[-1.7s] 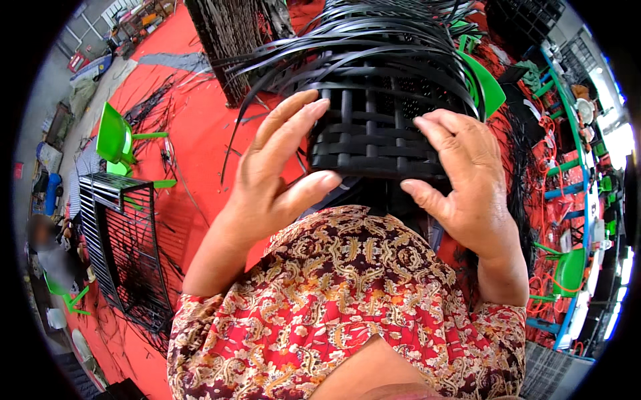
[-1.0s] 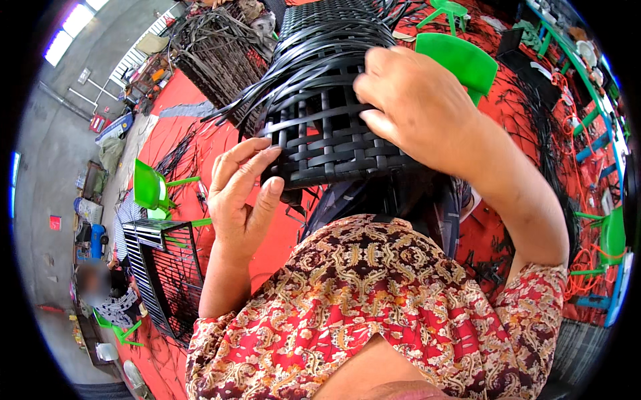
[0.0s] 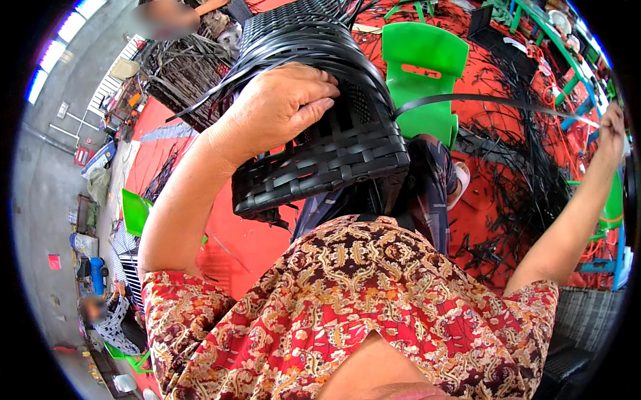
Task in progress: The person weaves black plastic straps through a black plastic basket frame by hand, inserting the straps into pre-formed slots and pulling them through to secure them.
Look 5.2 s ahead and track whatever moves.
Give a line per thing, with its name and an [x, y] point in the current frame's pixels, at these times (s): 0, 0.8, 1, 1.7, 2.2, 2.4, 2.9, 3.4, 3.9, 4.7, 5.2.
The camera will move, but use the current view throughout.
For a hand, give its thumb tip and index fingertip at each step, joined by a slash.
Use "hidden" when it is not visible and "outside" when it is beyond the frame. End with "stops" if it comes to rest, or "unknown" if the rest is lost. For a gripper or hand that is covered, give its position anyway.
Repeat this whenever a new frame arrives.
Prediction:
black woven basket frame: [316, 110] [314, 113] [308, 113] [341, 103] [328, 108] [321, 106] [319, 105] [325, 111] [312, 109] [336, 121] [340, 129]
long black plastic strap: hidden [543, 104] [572, 156] [446, 266] [506, 124] [505, 111] [519, 120] [381, 91] [425, 119] [403, 102] [405, 116]
left hand: [326, 106]/[332, 94] [344, 119]/[336, 112] [343, 118]/[338, 113] [283, 58]/[314, 85] [367, 109]/[354, 118] [362, 129]/[358, 125] [350, 43]/[373, 117] [377, 125]/[375, 122] [373, 102]/[379, 120] [379, 119]/[375, 115] [390, 125]/[386, 126]

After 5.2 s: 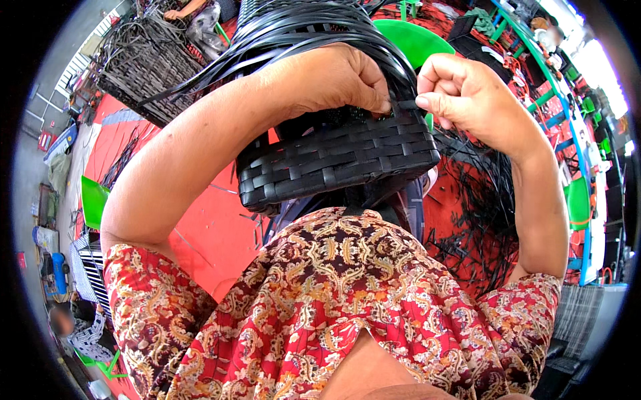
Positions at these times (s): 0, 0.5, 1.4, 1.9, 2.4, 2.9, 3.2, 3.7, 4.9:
black woven basket frame: [330, 110] [330, 104] [309, 83] [330, 89] [327, 89] [331, 87] [339, 85] [335, 90] [353, 115]
long black plastic strap: [405, 104] [369, 93] [300, 94] [347, 92] [340, 93] [345, 87] [362, 90] [344, 92] [412, 70]
left hand: [388, 111]/[380, 112] [339, 86]/[335, 92] [311, 84]/[304, 96] [294, 107]/[288, 105] [284, 108]/[288, 111] [248, 132]/[256, 118] [266, 117]/[272, 97] [260, 125]/[267, 135] [301, 129]/[314, 114]
right hand: [423, 101]/[431, 101] [374, 95]/[389, 94] [329, 107]/[339, 101] [331, 100]/[350, 102] [310, 100]/[322, 94] [288, 98]/[306, 109] [299, 97]/[307, 109] [282, 121]/[298, 112] [291, 107]/[297, 98]

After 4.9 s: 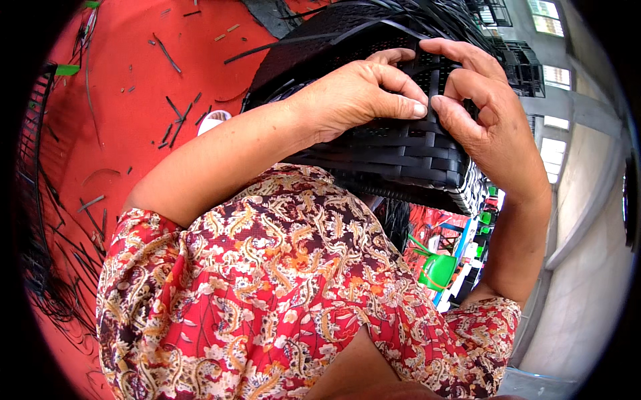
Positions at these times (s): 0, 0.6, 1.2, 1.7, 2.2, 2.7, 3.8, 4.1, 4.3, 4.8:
black woven basket frame: [391, 110] [403, 110] [403, 110] [397, 73] [410, 81] [419, 82] [434, 92] [430, 104] [425, 116] [387, 141]
long black plastic strap: [429, 113] [351, 107] [230, 93] [406, 114] [406, 114] [406, 114] hidden hidden hidden hidden
long black plastic strap: hidden hidden hidden hidden hidden [468, 114] [492, 91] [510, 98] [555, 136] [550, 158]
left hand: [422, 112]/[427, 108] [243, 110]/[247, 99] [109, 232]/[105, 227] [135, 90]/[138, 74] [398, 137]/[412, 97] [394, 126]/[411, 90] [452, 137]/[456, 130] [452, 132]/[456, 123] [454, 120]/[457, 112] [453, 100]/[447, 76]
right hand: [445, 100]/[461, 107] [518, 126]/[508, 126] [493, 200]/[494, 194] [423, 183]/[459, 147] [410, 189]/[450, 152] [461, 160]/[473, 157] [493, 151]/[493, 136] [519, 161]/[510, 143] [553, 194]/[549, 169] [570, 158]/[562, 136]

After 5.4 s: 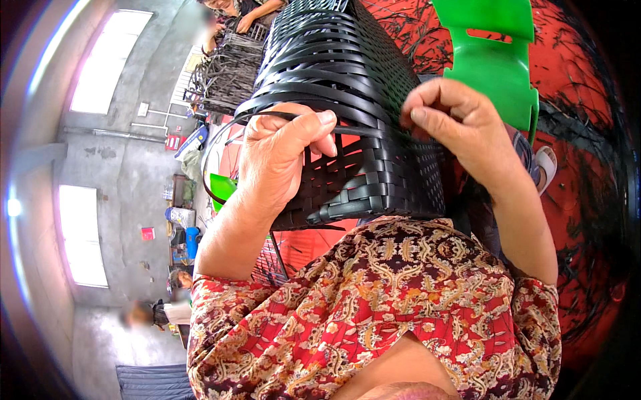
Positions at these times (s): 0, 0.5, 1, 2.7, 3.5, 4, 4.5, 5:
black woven basket frame: [346, 115] [319, 110] [313, 135] [313, 135] [313, 135] [313, 135] [296, 141] [293, 138]
long black plastic strap: [275, 115] [263, 106] [280, 92] [513, 26] [484, 64] [464, 90] [456, 121] [430, 139]
left hand: [322, 116]/[326, 137] [288, 92]/[311, 114] [195, 116]/[215, 116] [154, 5]/[352, 1] unknown
right hand: [415, 110]/[407, 111] [396, 128]/[385, 112] [433, 61]/[416, 52] [541, 80]/[515, 89] unknown

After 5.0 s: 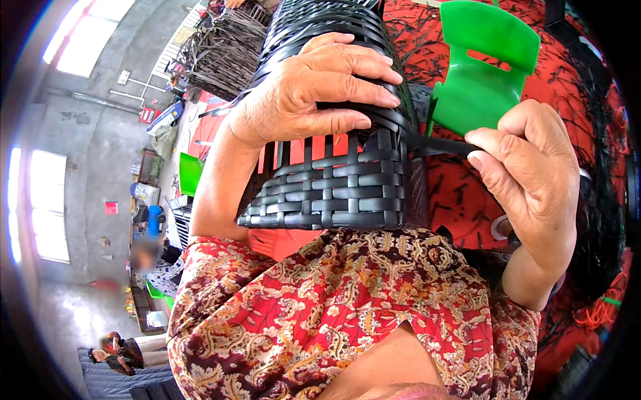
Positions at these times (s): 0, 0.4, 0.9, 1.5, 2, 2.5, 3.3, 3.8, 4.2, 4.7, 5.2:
black woven basket frame: [329, 120] [342, 125] [346, 126] [356, 126] [358, 124] [368, 119] [338, 132] [346, 132] [327, 117] [373, 110] [396, 118]
long black plastic strap: [451, 147] [453, 142] [453, 138] [443, 135] [455, 132] [431, 118] [371, 121] [377, 119] [357, 106] [412, 98] [433, 109]
left hand: [360, 127]/[385, 104] [368, 126]/[391, 121] [381, 117]/[394, 113] [397, 111]/[408, 110] [397, 126]/[398, 116] [381, 120]/[374, 116] [311, 120]/[305, 119] [309, 113]/[311, 114] [320, 111]/[321, 110] [392, 105]/[390, 100] [414, 112]/[421, 100]
right hand: [481, 154]/[484, 137] [487, 156]/[488, 136] [492, 143]/[495, 126] [475, 143]/[463, 125] [457, 144]/[457, 130] [439, 130]/[436, 110] [407, 138]/[401, 126] [415, 135]/[408, 128] [385, 108]/[381, 96] [421, 99]/[443, 107] [439, 108]/[457, 106]

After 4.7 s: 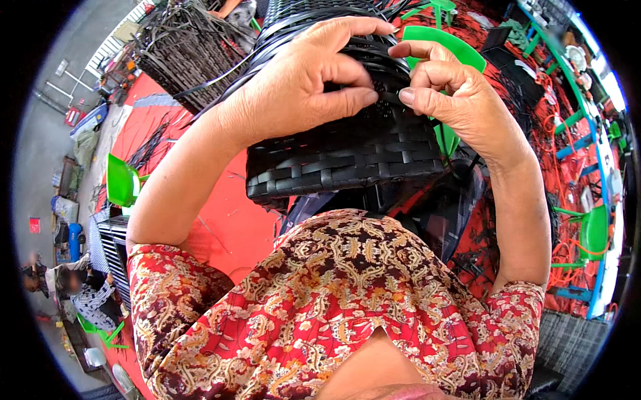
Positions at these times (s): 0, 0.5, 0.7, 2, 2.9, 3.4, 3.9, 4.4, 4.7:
black woven basket frame: [340, 105] [358, 116] [360, 114] [362, 115] [364, 114] [380, 89] [362, 112] [315, 138] [330, 132]
long black plastic strap: [391, 97] [402, 110] [403, 113] [378, 122] [342, 123] [514, 129] [344, 128] [299, 120] [333, 116]
left hand: [367, 102]/[364, 96] [380, 111]/[387, 100] [390, 113]/[385, 109] [354, 119]/[356, 107] [313, 129]/[312, 117] [296, 119]/[291, 123] [331, 129]/[333, 125] [280, 121]/[288, 119] [313, 134]/[325, 138]
right hand: [402, 99]/[420, 109] [412, 110]/[429, 109] [413, 111]/[429, 107] [384, 117]/[398, 110] [358, 120]/[369, 112] [328, 126]/[325, 120] [356, 125]/[366, 112] [316, 121]/[325, 118] [327, 110]/[349, 117]

